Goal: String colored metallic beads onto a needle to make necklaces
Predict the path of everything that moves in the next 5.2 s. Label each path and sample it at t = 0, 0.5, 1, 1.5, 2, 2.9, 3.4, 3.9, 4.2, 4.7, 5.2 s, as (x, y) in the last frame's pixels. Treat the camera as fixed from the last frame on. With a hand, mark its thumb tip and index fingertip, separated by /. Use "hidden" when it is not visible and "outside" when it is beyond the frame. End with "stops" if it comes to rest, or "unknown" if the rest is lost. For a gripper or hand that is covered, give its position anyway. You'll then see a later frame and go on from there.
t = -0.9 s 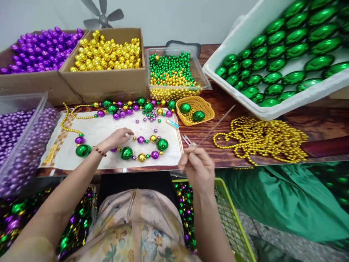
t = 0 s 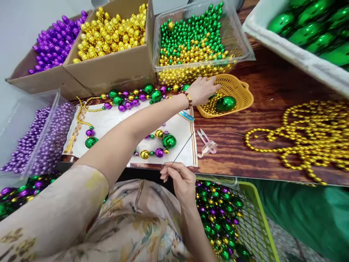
long thin beading needle: (183, 148) (147, 114) (137, 135) (132, 138) (132, 138) (131, 137) (133, 139) (142, 121) (141, 122) (136, 125) (131, 125)
large green metallic bead: (166, 99) (145, 101) (116, 112) (117, 111) (119, 112) (108, 121) (117, 127) (141, 137) (140, 137) (137, 138) (135, 140)
left hand: (214, 91)/(209, 90) (152, 107)/(154, 91) (110, 105)/(121, 108) (109, 105)/(123, 105) (111, 106)/(123, 106) (104, 118)/(113, 110) (116, 124)/(123, 116) (144, 113)/(147, 112) (151, 112)/(151, 113) (119, 107)/(124, 104) (117, 108)/(121, 105)
right hand: (168, 167)/(164, 164) (144, 135)/(139, 131) (140, 153)/(139, 152) (136, 157)/(135, 156) (136, 155)/(136, 156) (134, 148)/(133, 149) (133, 147)/(135, 145) (142, 146)/(145, 151) (141, 146)/(144, 150) (141, 147)/(144, 152) (139, 149)/(143, 154)

